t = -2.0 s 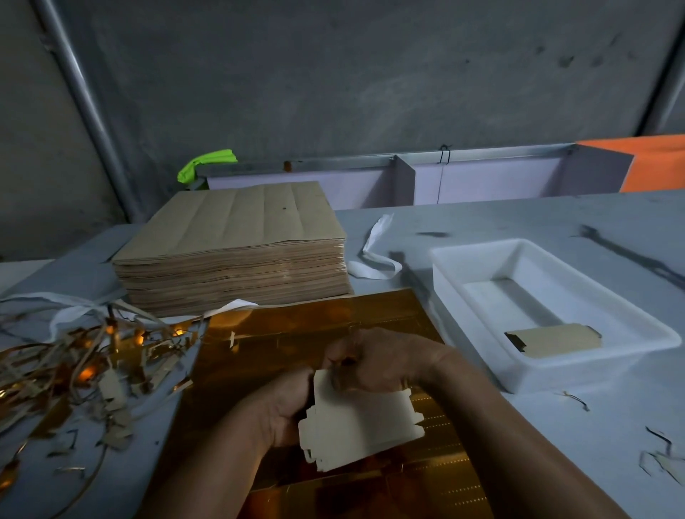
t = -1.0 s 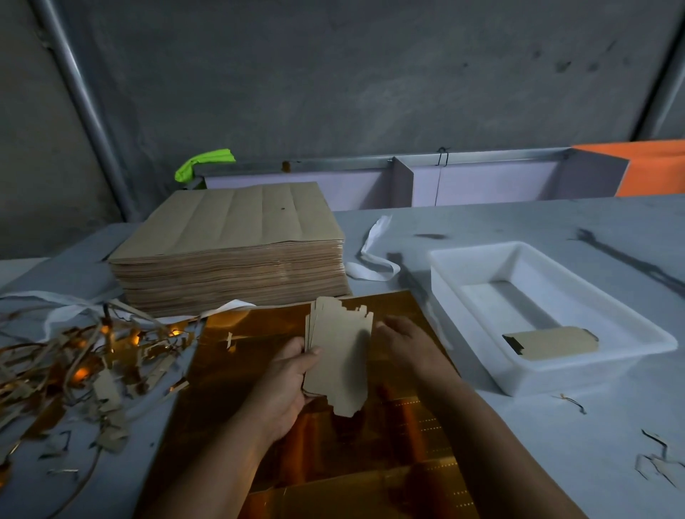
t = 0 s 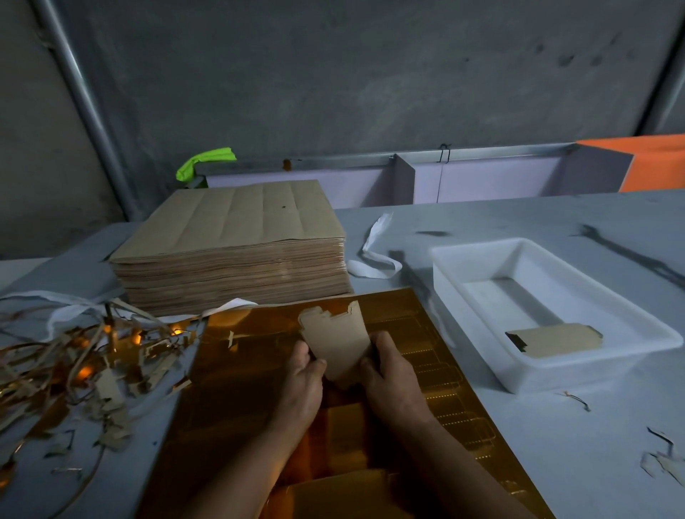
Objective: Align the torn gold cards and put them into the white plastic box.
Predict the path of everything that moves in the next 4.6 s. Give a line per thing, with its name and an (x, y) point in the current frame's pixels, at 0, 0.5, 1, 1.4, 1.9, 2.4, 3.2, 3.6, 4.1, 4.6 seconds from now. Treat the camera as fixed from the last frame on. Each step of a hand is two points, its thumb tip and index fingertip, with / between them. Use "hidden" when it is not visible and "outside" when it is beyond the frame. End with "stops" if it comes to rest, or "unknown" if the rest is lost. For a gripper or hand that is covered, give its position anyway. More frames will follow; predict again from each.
small stack of brown-backed die-cut cards: (337, 342) (341, 335) (347, 353) (356, 359) (349, 362) (360, 348) (389, 329) (392, 328) (387, 330) (382, 332)
left hand: (323, 356)/(325, 332) (324, 341)/(332, 326) (327, 334)/(335, 308) (342, 345)/(352, 318) (331, 334)/(344, 314) (333, 322)/(342, 335) (350, 347)/(350, 324) (356, 344)/(356, 323) (359, 341)/(354, 326) (353, 344)/(350, 328)
right hand: (361, 353)/(358, 339) (361, 347)/(358, 337) (373, 354)/(383, 339) (364, 350)/(355, 323) (366, 346)/(369, 334) (381, 344)/(385, 343) (409, 333)/(407, 334) (413, 332)/(411, 333) (405, 330)/(407, 330) (402, 341)/(405, 329)

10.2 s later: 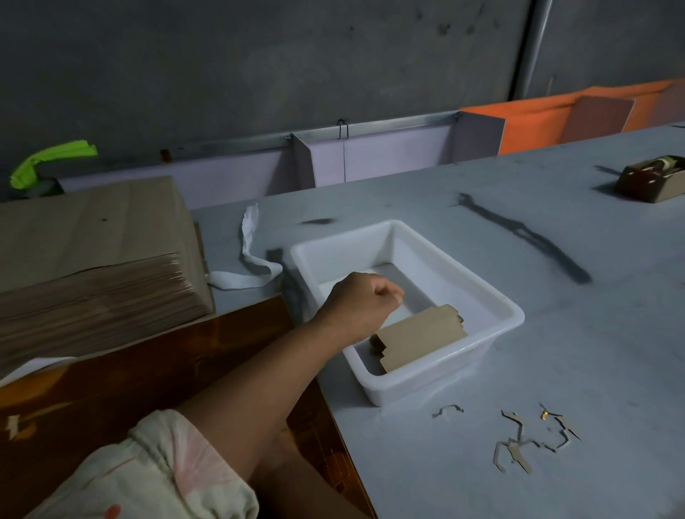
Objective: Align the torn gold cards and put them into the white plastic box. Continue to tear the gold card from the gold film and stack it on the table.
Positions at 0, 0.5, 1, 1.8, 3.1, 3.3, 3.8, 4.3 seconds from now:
large gold foil sheet: (161, 391) (161, 391) (161, 391) (161, 391) (120, 498) (122, 498) (110, 508) (108, 510)
left hand: (395, 293)/(405, 294) (328, 307)/(341, 304) (228, 348)/(240, 341) (185, 446)/(195, 429) (217, 460)/(207, 409) (219, 461)/(208, 409) (248, 439)/(234, 392) (252, 389)/(244, 365)

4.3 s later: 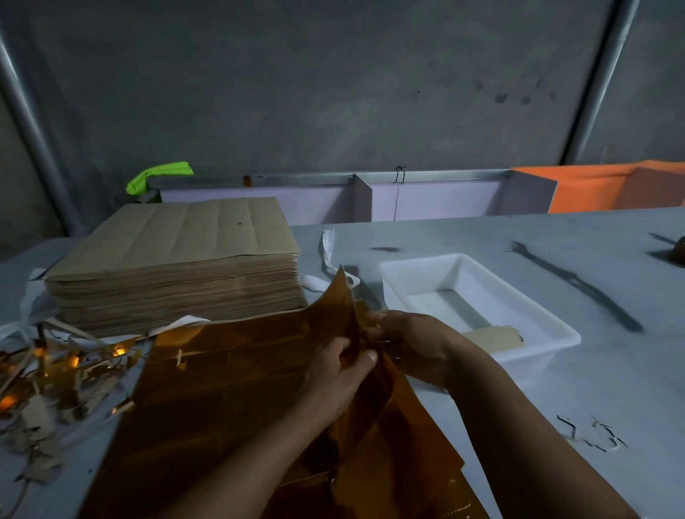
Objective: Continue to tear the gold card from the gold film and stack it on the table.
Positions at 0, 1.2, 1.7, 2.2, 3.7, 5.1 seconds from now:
large gold foil sheet: (273, 410) (258, 417) (268, 414) (278, 409) stops
left hand: (373, 347)/(358, 336) (300, 296)/(301, 310) (341, 305)/(344, 323) (311, 373)/(308, 351) (314, 378)/(311, 355) (313, 378)/(310, 359)
right hand: (374, 317)/(358, 325) (345, 335)/(338, 348) unknown

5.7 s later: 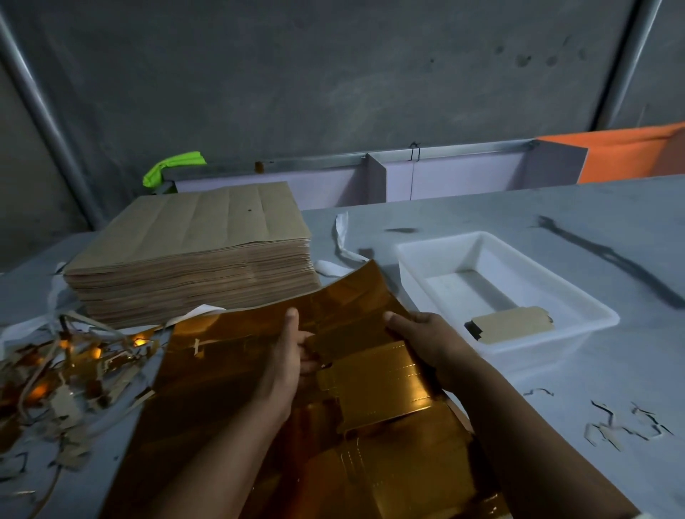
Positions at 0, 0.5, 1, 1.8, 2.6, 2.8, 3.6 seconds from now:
large gold foil sheet: (294, 401) (290, 400) (296, 399) (285, 401) (294, 403) (295, 401) (268, 399)
bunch of shiny gold die-cut cards: (369, 375) (370, 369) (352, 354) (331, 343) (343, 328) (344, 327) (349, 348)
left hand: (296, 311)/(322, 335) (327, 328)/(331, 338) (300, 324)/(308, 340) (286, 317)/(294, 331) (280, 321)/(285, 331) (297, 323)/(305, 334) (310, 316)/(301, 318)
right hand: (382, 313)/(386, 323) (402, 302)/(388, 330) (411, 310)/(402, 346) (353, 330)/(359, 328) (398, 312)/(399, 314) (384, 309)/(389, 316) (381, 313)/(398, 299)

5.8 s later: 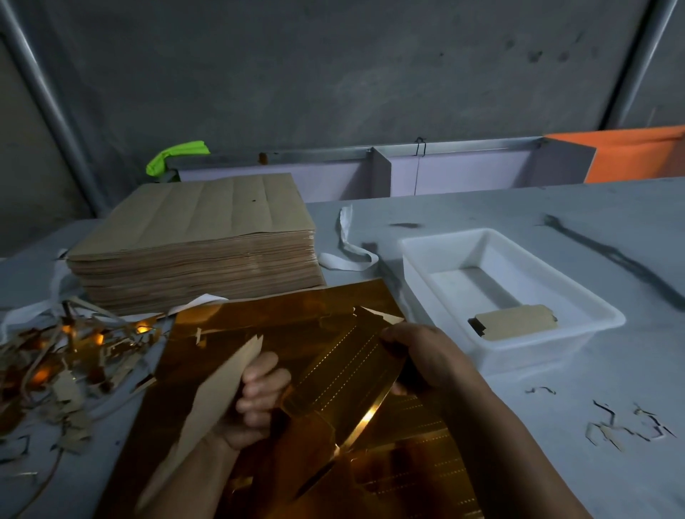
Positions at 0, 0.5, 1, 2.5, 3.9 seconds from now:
bunch of shiny gold die-cut cards: (326, 391) (341, 396) (339, 379) (327, 347) (374, 337)
right hand: (381, 331)/(379, 342) (407, 321)/(397, 335) (407, 309)/(400, 312) (421, 343)/(412, 343) (423, 303)/(415, 305)

